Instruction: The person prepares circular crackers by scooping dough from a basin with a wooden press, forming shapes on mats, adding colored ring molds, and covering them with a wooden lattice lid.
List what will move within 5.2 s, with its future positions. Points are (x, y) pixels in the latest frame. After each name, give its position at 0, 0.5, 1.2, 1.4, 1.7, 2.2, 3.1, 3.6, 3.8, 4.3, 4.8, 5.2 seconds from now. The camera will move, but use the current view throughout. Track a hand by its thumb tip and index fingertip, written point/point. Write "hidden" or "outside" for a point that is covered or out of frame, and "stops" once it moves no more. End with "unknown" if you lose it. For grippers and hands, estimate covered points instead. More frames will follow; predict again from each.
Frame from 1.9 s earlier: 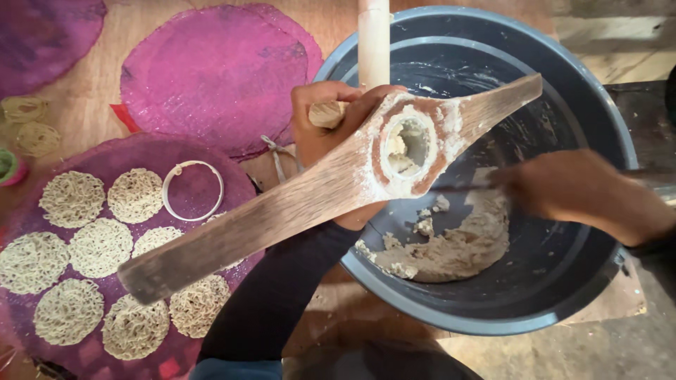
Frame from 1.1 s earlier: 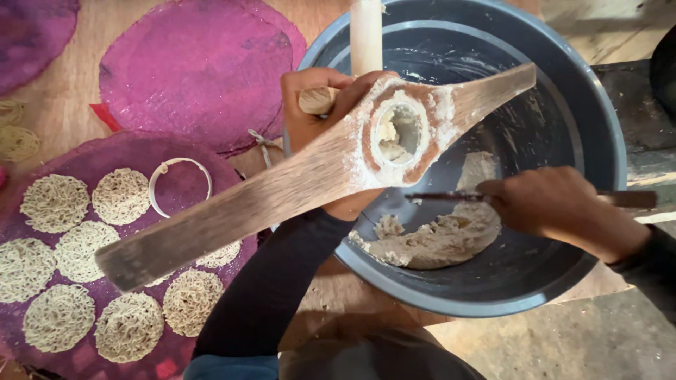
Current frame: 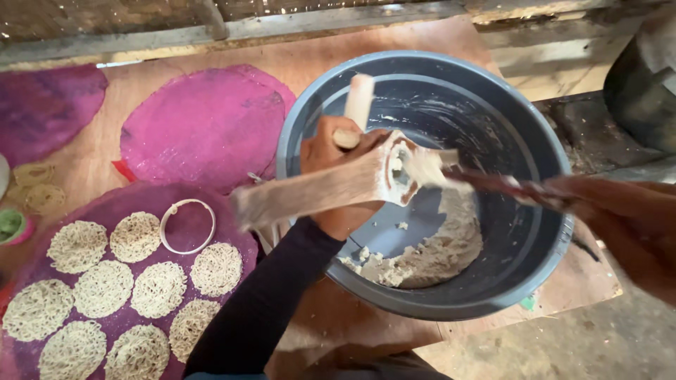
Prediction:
wooden press body with metal barrel: (389, 171) (379, 147) (11, 237) outside (65, 230) (141, 299) (217, 228) (209, 226) (208, 228) (222, 227) (184, 229) (190, 228)
pale wooden T-shaped plunger: (356, 108) (357, 104) (297, 265) (243, 299) (294, 240) (188, 265) (258, 192) (247, 209) (245, 211) (250, 205) (210, 208) (214, 204)
wooden-handled knife: (507, 187) (519, 198) (430, 205) (400, 207) (350, 211) stops
left hand: (412, 148)/(377, 130) (385, 139)/(368, 113) (37, 216)/(48, 149) outside (101, 210)/(93, 202) (169, 334)/(161, 307) outside/(47, 171) (18, 158)/(83, 158) (12, 156)/(68, 162) (52, 147)/(82, 170) (29, 154)/(82, 160) (37, 154)/(88, 163)
right hand: (548, 244)/(532, 212) (525, 233)/(507, 205) (369, 192)/(340, 197) (299, 229)/(264, 228) (323, 229)/(278, 212) (185, 365)/(205, 231) (325, 206)/(334, 226) (339, 214)/(342, 234) (339, 214)/(345, 233) (333, 202)/(349, 237) (273, 218)/(314, 245) (276, 214)/(320, 244)

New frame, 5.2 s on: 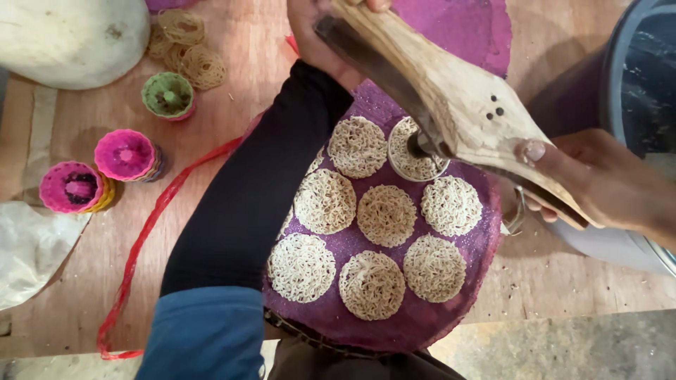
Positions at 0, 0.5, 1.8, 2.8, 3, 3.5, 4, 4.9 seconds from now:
wooden press body with metal barrel: (425, 129) (483, 98) (72, 157) (146, 154) (356, 91) (441, 18) (436, 31) (436, 31)
pale wooden T-shaped plunger: (475, 111) (553, 104) (215, 128) (329, 162) (437, 100) (411, 10) (405, 24) (405, 24)
white plastic ring: (418, 151) (418, 151) (440, 140) (429, 106) stops
pink fluted mold: (125, 155) (125, 155) (125, 155) (125, 155) (125, 155) (125, 155) (125, 155) (103, 168)
red plastic strap: (134, 251) (134, 251) (134, 251) (134, 251) (134, 251) (90, 280) (117, 228) (117, 228)
left hand: outside/(351, 5) outside (284, 169)/(263, 135) (362, 174)/(329, 117) (372, 158)/(309, 69) (100, 342)/(128, 347) (26, 246)/outside (52, 200)/(105, 166)
right hand: (525, 147)/(543, 197) (583, 157)/(556, 166) (428, 178)/(463, 88) (479, 232)/(438, 159) (470, 206)/(457, 148) (407, 53)/(436, 31) (234, 90)/(224, 82) (121, 156)/(119, 153)

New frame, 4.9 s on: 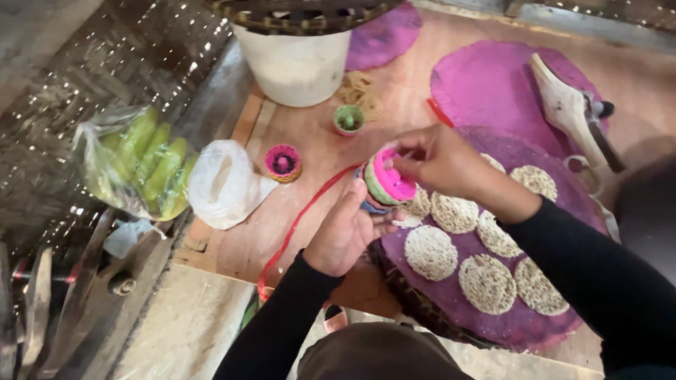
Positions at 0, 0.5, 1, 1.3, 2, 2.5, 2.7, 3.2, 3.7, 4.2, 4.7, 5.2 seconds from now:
white plastic ring: (581, 175) (581, 175) (581, 175) (581, 175) (581, 175) (581, 175) (581, 175) (581, 175) (581, 175) (598, 188) (636, 132) (627, 155)
pink fluted mold: (395, 172) (417, 160) (516, 148) (494, 157) stops
green fluted mold: (377, 188) (402, 169) (376, 163) stops
red fluted mold: (370, 197) (372, 213) (355, 220) (419, 225) (575, 275) (563, 284) stops
blue fluted mold: (368, 206) (366, 235) (350, 244) (407, 248) (498, 270) (482, 314) (436, 330) (420, 311) stops
red plastic strap: (290, 232) (290, 232) (290, 232) (290, 232) (290, 232) (290, 232) (290, 232) (276, 236) (284, 229) (287, 248) (260, 251) (249, 263)
left hand: (353, 185)/(381, 171) (359, 207)/(388, 206) (351, 216)/(387, 208) (418, 208)/(455, 217) (519, 241)/(544, 276) (474, 306)/(463, 244) (362, 266)/(348, 235) (322, 280)/(314, 257) (269, 248)/(257, 234) (199, 245)/(215, 229) (139, 287)/(183, 261) (163, 283)/(185, 276)
right hand: (390, 167)/(381, 164) (437, 150)/(433, 144) (542, 134)/(540, 128) (560, 147)/(563, 131) (614, 262)/(619, 255) (498, 288)/(490, 274) (442, 308)/(436, 297) (579, 261)/(579, 240) (606, 277)/(619, 264) (587, 210)/(589, 206) (624, 142)/(626, 144) (610, 232)/(609, 227)

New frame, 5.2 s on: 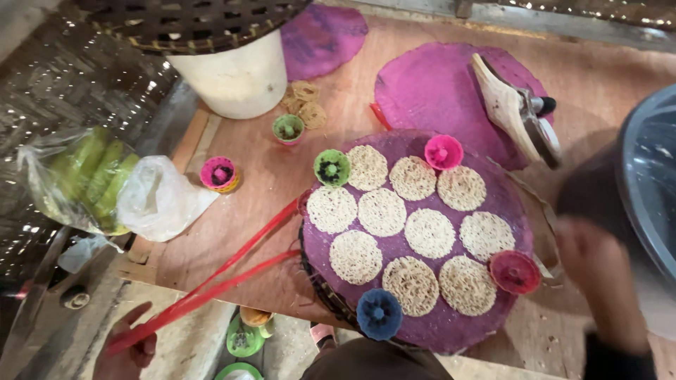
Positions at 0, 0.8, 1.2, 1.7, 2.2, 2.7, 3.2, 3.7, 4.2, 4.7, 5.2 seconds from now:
stacked trays of crackers on purple mat: (415, 237) (424, 255) (386, 235) (360, 229) (337, 238) stops
red plastic strap: (217, 283) (201, 273) (167, 278) (133, 305) (200, 292) stops
round bamboo lattice tray: (201, 21) (201, 21) (201, 21) (201, 21) (201, 21) outside outside (506, 146) (477, 186) (574, 365) (581, 366)
large blue-grey basin: (639, 195) (639, 195) (639, 195) (639, 195) (639, 195) (639, 195) (639, 195) (639, 195) outside outside outside
left hand: (123, 310)/(149, 301) (77, 289)/(120, 285) (30, 317)/(86, 300) outside/(49, 335) (146, 371)/(117, 336) (171, 256)/(158, 227) (224, 22)/(260, 23) (430, 215)/(451, 209) (479, 320)/(490, 310) outside outside/(475, 331)
right hand: (567, 232)/(567, 226) (547, 322)/(526, 313) (510, 292)/(482, 291) (484, 263)/(466, 270) (401, 22)/(403, 21) outside outside outside outside outside (577, 266)/(577, 254)

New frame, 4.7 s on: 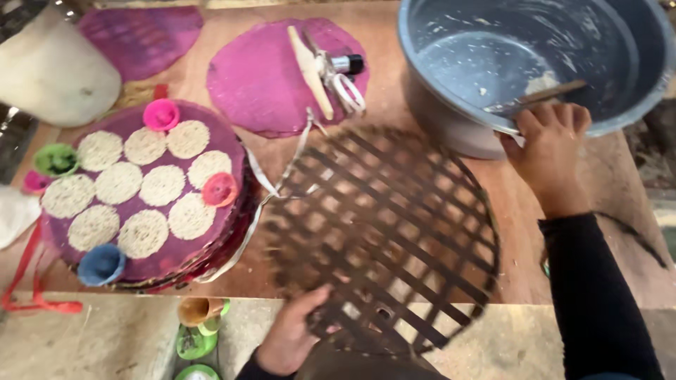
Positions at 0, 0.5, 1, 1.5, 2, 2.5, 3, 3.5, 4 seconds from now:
pale wooden T-shaped plunger: (309, 70) (309, 70) (309, 70) (309, 70) (311, 85) stops
round purple mat: (280, 76) (280, 76) (261, 71) (226, 56) (247, 61) (311, 76) (404, 269) (396, 244) (393, 236)
large blue-grey basin: (533, 58) (500, 60) stops
left hand: (319, 294)/(337, 284) (322, 267)/(291, 242) (304, 280)/(295, 255) (269, 120)/(275, 120) (253, 63)/(258, 65) (220, 29)/(228, 30) (312, 278)/(315, 266) (315, 258)/(305, 260) (324, 251)/(294, 229)
right hand: (501, 133)/(517, 124) (336, 150)/(333, 140) (267, 120)/(270, 120) (275, 81)/(276, 77) (338, 111)/(353, 67) (344, 103)/(348, 88) (474, 200)/(462, 180) (453, 191)/(462, 154) (435, 174)/(435, 145)

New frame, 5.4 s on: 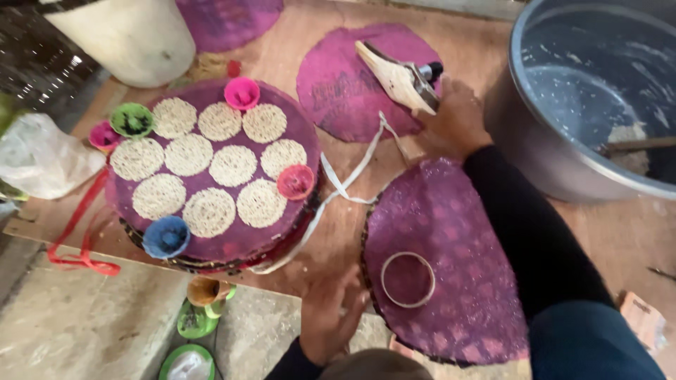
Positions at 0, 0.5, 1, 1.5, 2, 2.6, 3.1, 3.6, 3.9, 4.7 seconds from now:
wooden press body with metal barrel: (420, 80) (440, 97) (425, 271) (390, 291) (395, 296) (360, 269) (398, 265) (425, 267) (444, 286) (434, 272)
pale wooden T-shaped plunger: (396, 82) (414, 113) (469, 277) (417, 279) (424, 286) (410, 272) (442, 264) (482, 301) (500, 267) (572, 316)
left hand: (364, 294)/(354, 272) (364, 283)/(331, 220) (294, 160)/(371, 184) (286, 207)/(303, 242) (295, 219)/(303, 249) (281, 215)/(291, 245) (332, 243)/(366, 215) (452, 287)/(454, 251) (444, 288)/(451, 266) (452, 312)/(448, 284)
right hand: (418, 117)/(441, 86) (440, 163)/(471, 122) (516, 305)/(486, 297) (445, 281)/(463, 318) (451, 284)/(488, 325) (435, 283)/(456, 287) (469, 274)/(474, 289) (512, 195)/(499, 173) (489, 226)/(498, 200) (612, 348)/(649, 351)

